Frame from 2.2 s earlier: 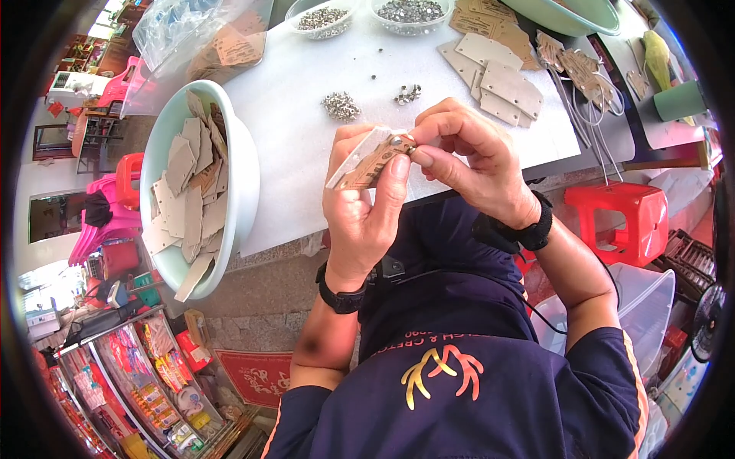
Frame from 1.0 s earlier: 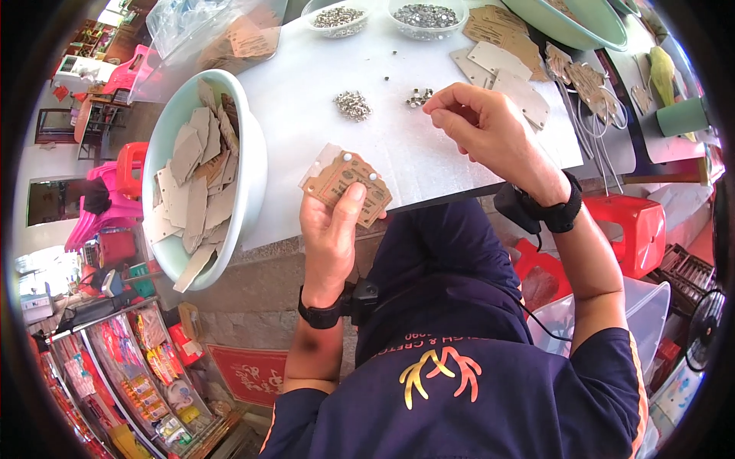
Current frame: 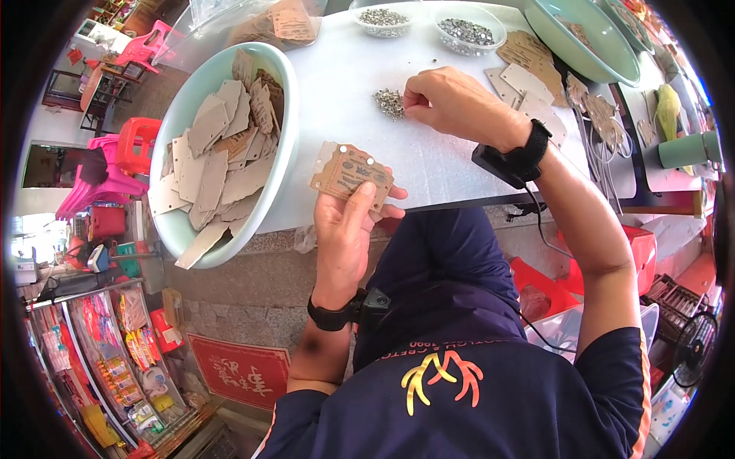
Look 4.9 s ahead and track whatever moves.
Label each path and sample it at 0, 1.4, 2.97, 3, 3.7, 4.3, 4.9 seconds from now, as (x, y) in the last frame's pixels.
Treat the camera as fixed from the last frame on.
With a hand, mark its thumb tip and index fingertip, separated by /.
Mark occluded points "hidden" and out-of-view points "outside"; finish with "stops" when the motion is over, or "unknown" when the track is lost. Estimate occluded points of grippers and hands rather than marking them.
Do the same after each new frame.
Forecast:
brown printed label with beige backing: (351, 176) (383, 145) (393, 136) (393, 135) (389, 142) (373, 135) (377, 130)
left hand: (369, 184)/(371, 157) (394, 149)/(396, 132) (415, 159)/(411, 127) (416, 159)/(412, 128) (417, 160)/(404, 133) (398, 153)/(385, 125) (400, 148)/(391, 126)
right hand: (415, 108)/(421, 102) (449, 140)/(452, 134) (439, 152)/(429, 163) (440, 151)/(430, 164) (439, 148)/(432, 155) (446, 77)/(447, 77) (427, 74)/(435, 72)

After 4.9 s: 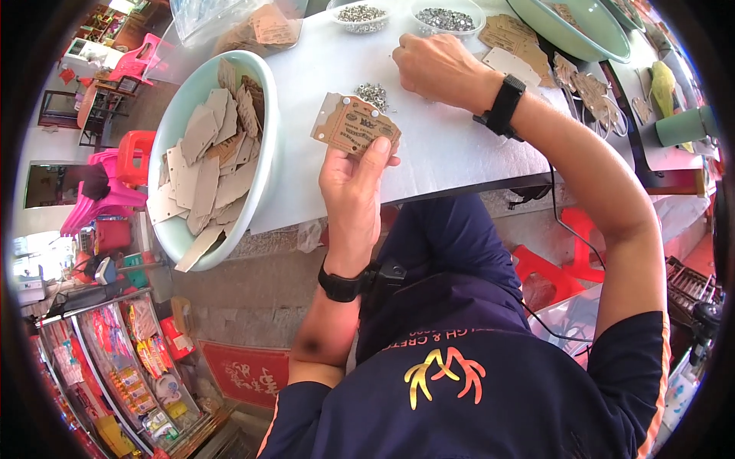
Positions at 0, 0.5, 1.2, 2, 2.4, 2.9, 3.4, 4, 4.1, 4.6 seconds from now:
brown printed label with beige backing: (356, 126) (356, 124) (361, 130) (343, 114) (327, 126) (335, 122) (339, 122) (353, 124) stops
left hand: (380, 142)/(371, 121) (385, 136)/(376, 123) (391, 138)/(380, 120) (374, 117)/(361, 100) (358, 133)/(347, 114) (363, 130)/(354, 110) (365, 131)/(355, 113) (376, 138)/(369, 119) stops
right hand: (407, 67)/(415, 64) (414, 139)/(415, 141) (410, 142)/(413, 141) (430, 103)/(415, 101) (461, 200)/(459, 202) (441, 262)/(444, 257) (433, 266)/(436, 262) (465, 216)/(463, 208) (462, 163)/(462, 155) (464, 138)/(464, 132)

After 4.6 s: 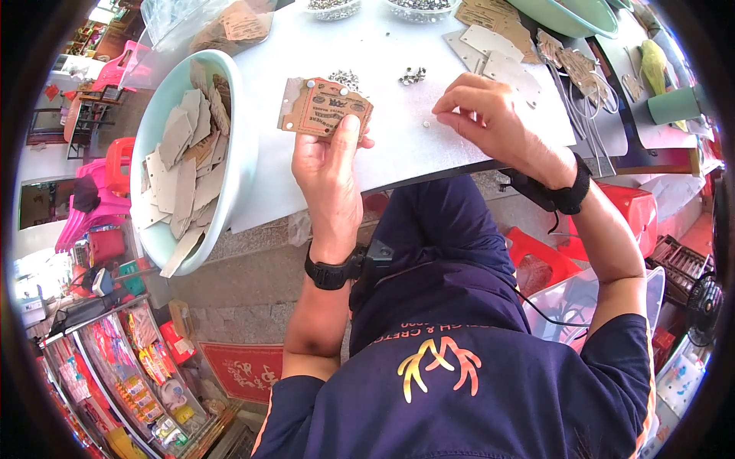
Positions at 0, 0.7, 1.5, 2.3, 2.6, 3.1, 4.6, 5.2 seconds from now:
brown printed label with beige backing: (325, 109) (329, 107) (344, 103) (343, 111) stops
small silver rivet cap: (426, 123) (419, 122) (384, 112) (385, 114) (384, 113) (391, 118) stops
left hand: (350, 120)/(342, 100) (356, 119)/(338, 95) (371, 115)/(347, 89) (373, 121)/(345, 91) (370, 122)/(342, 92) (377, 123)/(362, 99) stops
right hand: (445, 118)/(444, 112) (426, 121)/(432, 117) (394, 117)/(398, 118) (392, 117)/(389, 117) (393, 119)/(388, 106) (397, 119)/(396, 124) (392, 129)/(399, 120) (396, 123)/(399, 119)

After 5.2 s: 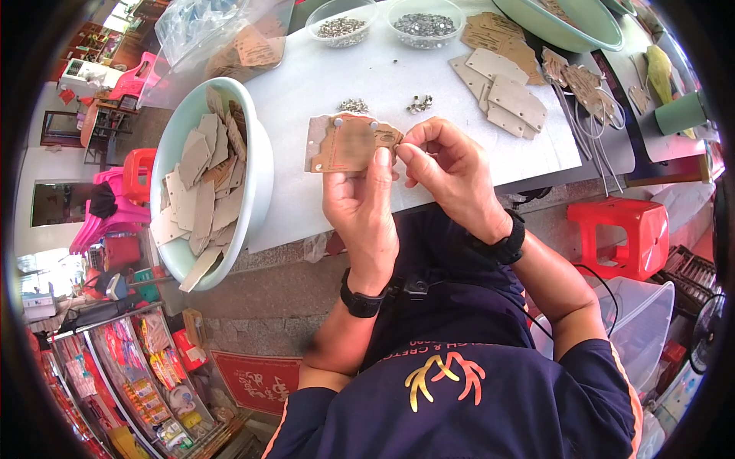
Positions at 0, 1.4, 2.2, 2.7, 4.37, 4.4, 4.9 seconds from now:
right hand: (402, 153)/(406, 148) (406, 151)/(411, 147) (405, 157)/(411, 151) (408, 150)/(410, 149) (398, 159)/(405, 145) (398, 159)/(408, 141) (441, 141)/(441, 127)

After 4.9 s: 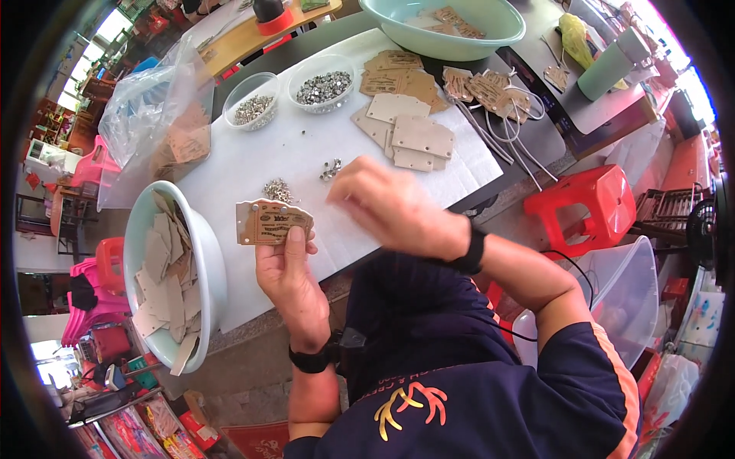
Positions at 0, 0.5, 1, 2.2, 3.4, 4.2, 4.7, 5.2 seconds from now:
brown printed label with beige backing: (274, 223) (263, 235) (266, 236) (256, 229) (276, 209) (270, 204) stops
left hand: (295, 229)/(286, 215) (284, 242)/(271, 225) (286, 244)/(273, 226) (275, 236)/(267, 223) (298, 211)/(285, 192) (289, 205)/(283, 188) stops
right hand: (350, 204)/(345, 193) (425, 109)/(423, 100) (327, 145)/(332, 140) (308, 201)/(311, 213) (317, 200)/(317, 209) (317, 212)/(322, 199) (320, 207)/(322, 198) (323, 200)/(323, 190)

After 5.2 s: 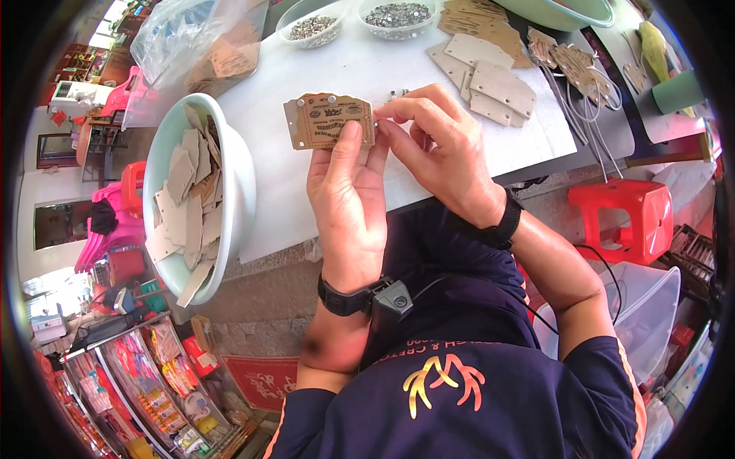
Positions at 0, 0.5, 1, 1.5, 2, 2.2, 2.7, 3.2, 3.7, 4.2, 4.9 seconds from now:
brown printed label with beige backing: (330, 122) (332, 120) (327, 114) (332, 116) (330, 113) (341, 115) (350, 120) (351, 119) (351, 128) (342, 126) (351, 127)
small silver rivet cap: (377, 120) (372, 129) (367, 137) hidden hidden hidden hidden hidden hidden hidden hidden
left hand: (349, 125)/(345, 109) (348, 124)/(347, 109) (344, 117)/(349, 101) (354, 123)/(358, 102) (358, 120)/(343, 98) (372, 125)/(354, 100) (380, 128)/(364, 106) (380, 133)/(366, 107) (379, 140)/(363, 108) (375, 138)/(348, 104) (385, 138)/(351, 105)
right hand: (389, 128)/(391, 117) (392, 134)/(397, 124) (386, 147)/(386, 133) (376, 148)/(382, 138) (402, 146)/(410, 139) (404, 132)/(411, 128) (404, 133)/(409, 126) (403, 133)/(412, 124) (403, 141)/(409, 134) stops

